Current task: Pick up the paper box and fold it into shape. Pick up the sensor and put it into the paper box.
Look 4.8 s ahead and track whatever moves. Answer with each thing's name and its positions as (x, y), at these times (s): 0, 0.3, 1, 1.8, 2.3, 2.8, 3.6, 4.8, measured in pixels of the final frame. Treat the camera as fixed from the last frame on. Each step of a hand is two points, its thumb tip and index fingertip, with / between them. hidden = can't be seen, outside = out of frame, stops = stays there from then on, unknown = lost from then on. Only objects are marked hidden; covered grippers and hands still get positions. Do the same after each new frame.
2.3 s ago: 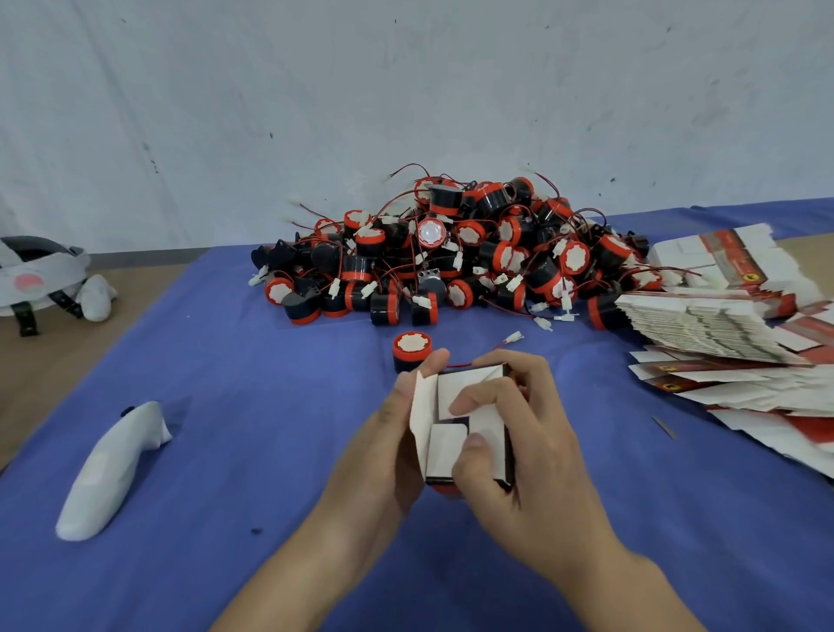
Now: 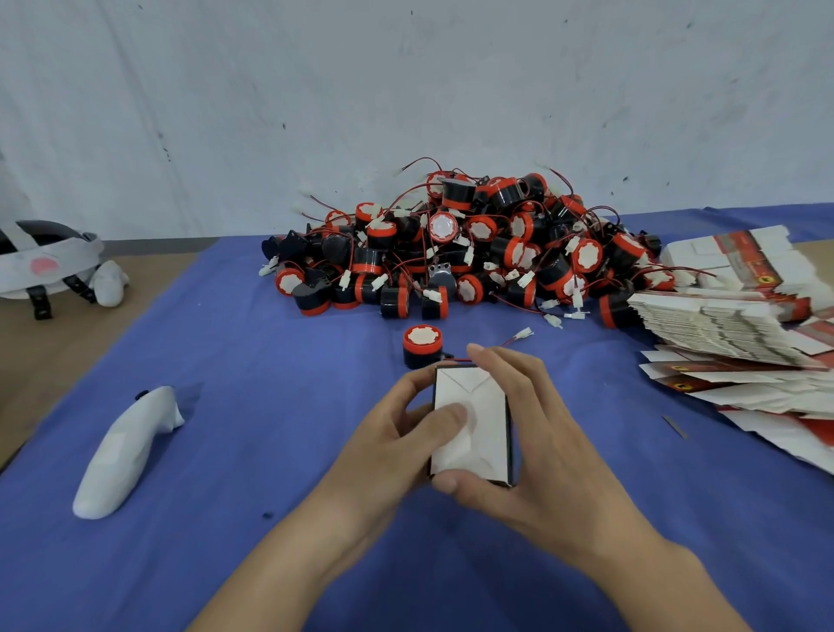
small red and white paper box: hidden hidden (451, 435) (433, 419) (471, 413) (493, 413) (468, 410) (468, 410)
red and black round sensor with wire: (422, 345) (422, 345) (422, 345) (422, 345) (422, 345) (422, 345) (311, 309) (489, 383)

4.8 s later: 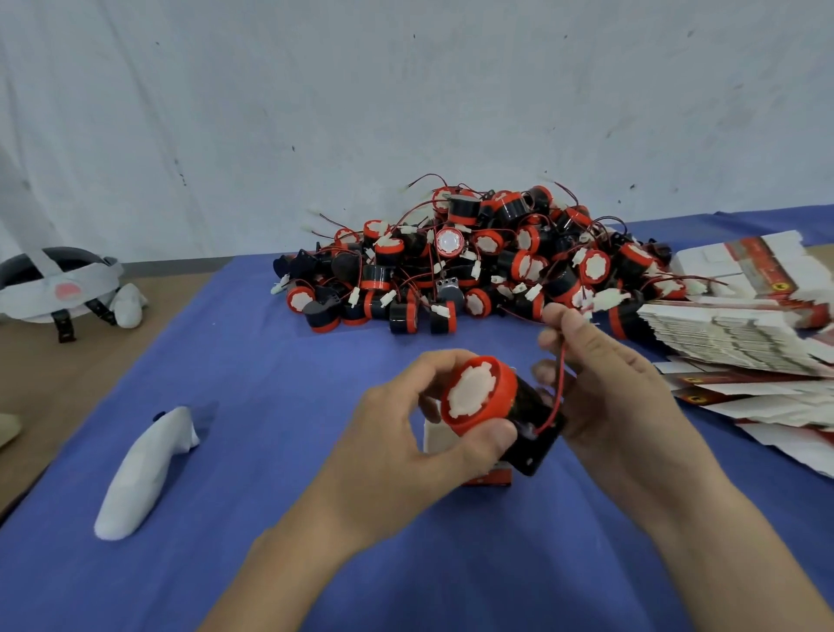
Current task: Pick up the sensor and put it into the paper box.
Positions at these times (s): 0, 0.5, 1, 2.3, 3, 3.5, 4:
small red and white paper box: (467, 459) (467, 459) (467, 459) (465, 425) (463, 430) stops
red and black round sensor with wire: (495, 404) (577, 422) (530, 377) (454, 408) (465, 423) (460, 430) (458, 429)
left hand: (513, 421)/(495, 362) (610, 494)/(575, 370) (562, 433)/(522, 327) (480, 425)/(437, 385) (453, 431)/(458, 414) (446, 440)/(468, 418) (422, 447)/(429, 426)

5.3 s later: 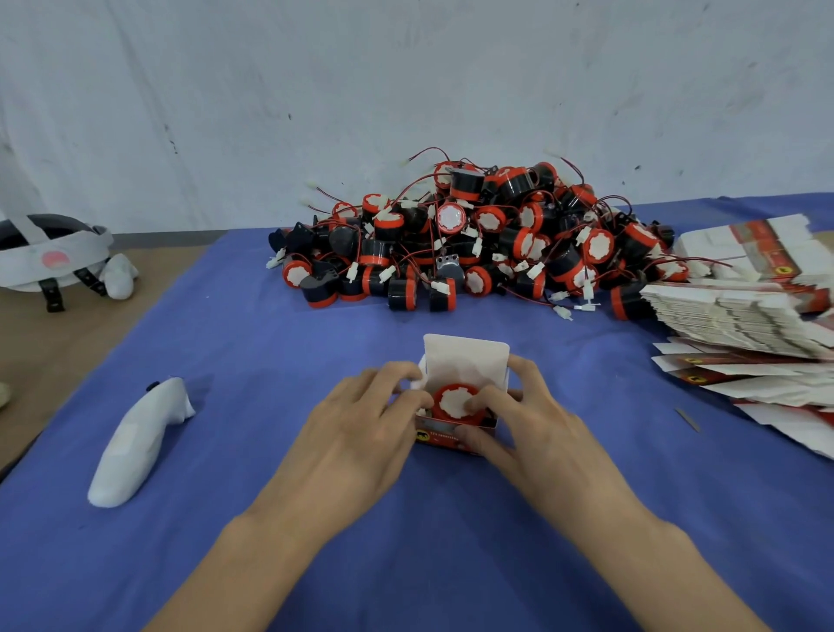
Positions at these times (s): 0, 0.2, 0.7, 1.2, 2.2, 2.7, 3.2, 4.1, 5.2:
small red and white paper box: (459, 409) (456, 410) (457, 409) (454, 412) (447, 409) (436, 416) (439, 420) stops
red and black round sensor with wire: (457, 404) (456, 404) (453, 403) (453, 403) (453, 403) (436, 416) (441, 419) (439, 425) (431, 421)
left hand: (397, 412)/(415, 405) (395, 429)/(413, 416) (412, 423)/(424, 409) (416, 419)/(428, 385) (415, 392)/(408, 358) (391, 427)/(390, 421) (393, 425)/(401, 421) (362, 457)/(404, 429) (347, 471)/(383, 428)
right hand: (458, 428)/(474, 417) (461, 429)/(473, 415) (460, 431)/(478, 356) (469, 426)/(483, 347) (464, 422)/(478, 355) (440, 455)/(445, 406) (449, 457)/(450, 413) (446, 463)/(453, 422) (440, 459)/(434, 394)

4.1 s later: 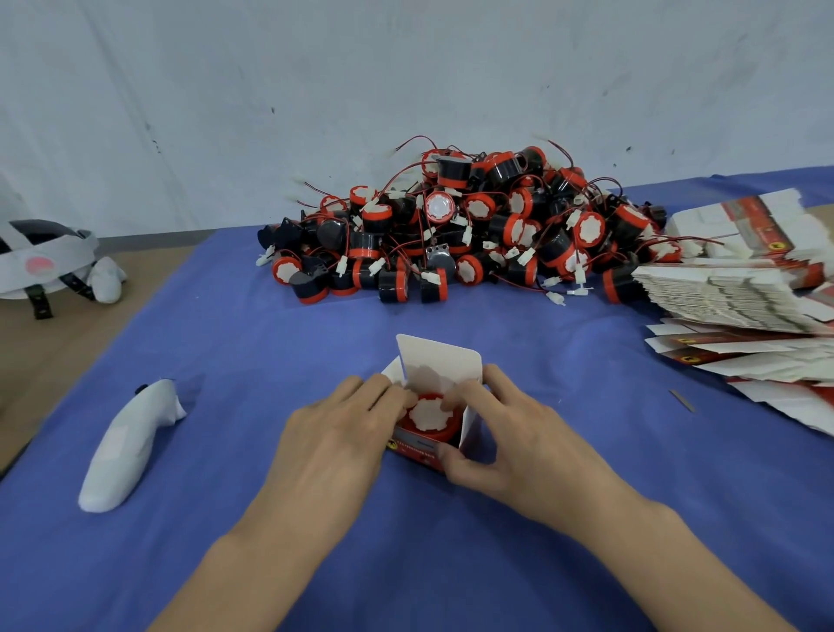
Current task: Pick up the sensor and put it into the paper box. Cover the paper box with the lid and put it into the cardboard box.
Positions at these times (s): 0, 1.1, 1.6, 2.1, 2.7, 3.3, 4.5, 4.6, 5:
left hand: (354, 451)/(395, 422) (339, 466)/(374, 421) (340, 452)/(380, 422) (375, 440)/(401, 385) (376, 435)/(422, 375) (367, 409)/(403, 372) (394, 421)/(419, 406) (392, 424)/(420, 403) (392, 430)/(416, 415)
right hand: (438, 454)/(443, 412) (432, 449)/(423, 385) (430, 454)/(438, 411) (432, 452)/(438, 412) (463, 420)/(437, 362) (474, 416)/(449, 357) (457, 426)/(441, 418) (454, 425)/(452, 424) (454, 427)/(464, 394)

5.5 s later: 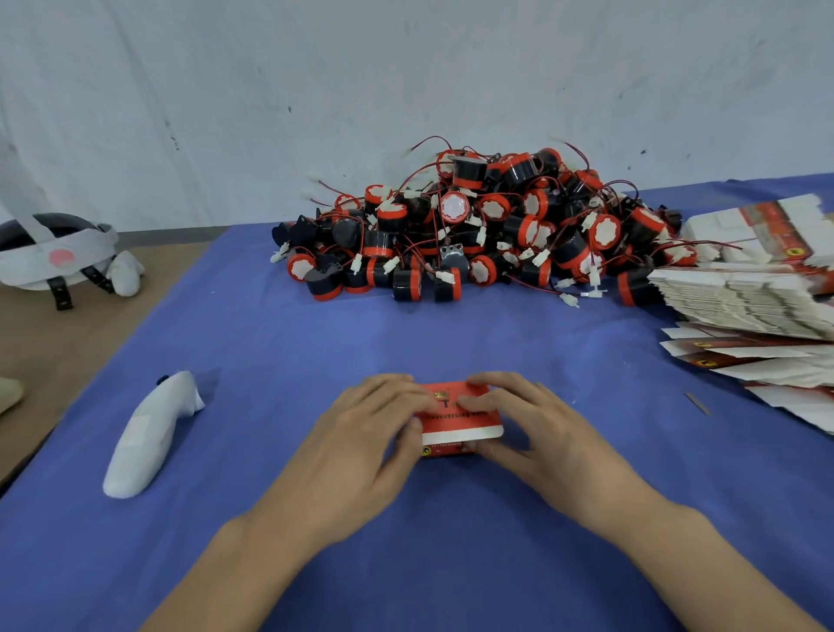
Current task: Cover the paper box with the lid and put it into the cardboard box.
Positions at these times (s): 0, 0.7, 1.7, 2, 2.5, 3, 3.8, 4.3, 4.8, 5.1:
left hand: (417, 422)/(438, 408) (429, 421)/(439, 414) (443, 444)/(440, 422) (452, 436)/(452, 417) (437, 449)/(446, 428) (436, 439)/(434, 399) (431, 429)/(453, 392) (422, 441)/(453, 402) (424, 450)/(448, 411) (449, 452)/(453, 430)
right hand: (471, 446)/(459, 406) (468, 444)/(455, 405) (465, 442)/(471, 428) (469, 433)/(469, 426) (472, 444)/(467, 428) (476, 425)/(458, 386) (483, 421)/(451, 391) (481, 431)/(450, 396) (478, 446)/(451, 408) (470, 444)/(468, 429)

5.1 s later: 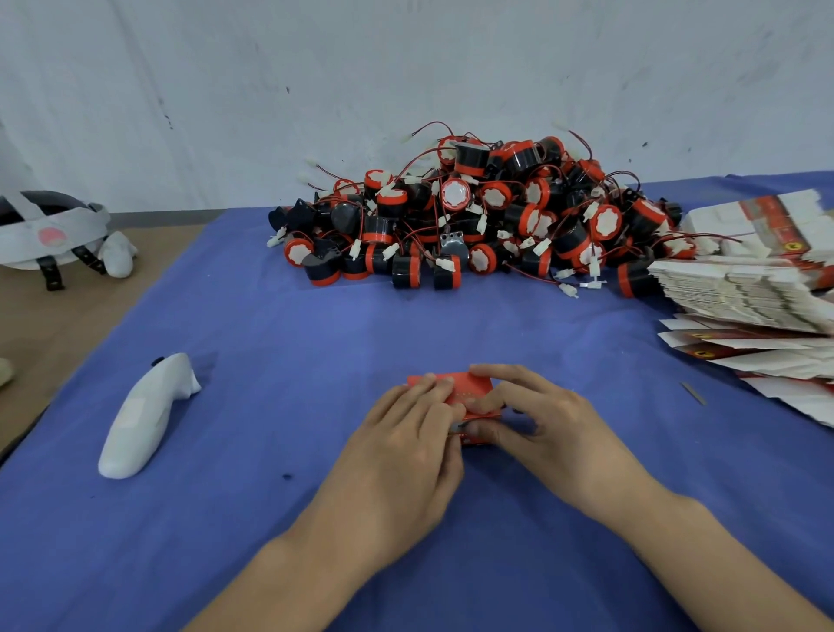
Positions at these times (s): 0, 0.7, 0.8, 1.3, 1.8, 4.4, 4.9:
left hand: (449, 436)/(453, 415) (421, 394)/(432, 392) (429, 374)/(439, 366) (449, 343)/(458, 348) (441, 350)/(436, 376) (717, 313)/(742, 303) (472, 368)/(483, 363)
right hand: (471, 428)/(469, 414) (482, 391)/(485, 407) (485, 370)/(475, 379) (467, 343)/(454, 323) (465, 345)/(451, 346) (696, 368)/(662, 355) (598, 326)/(581, 324)

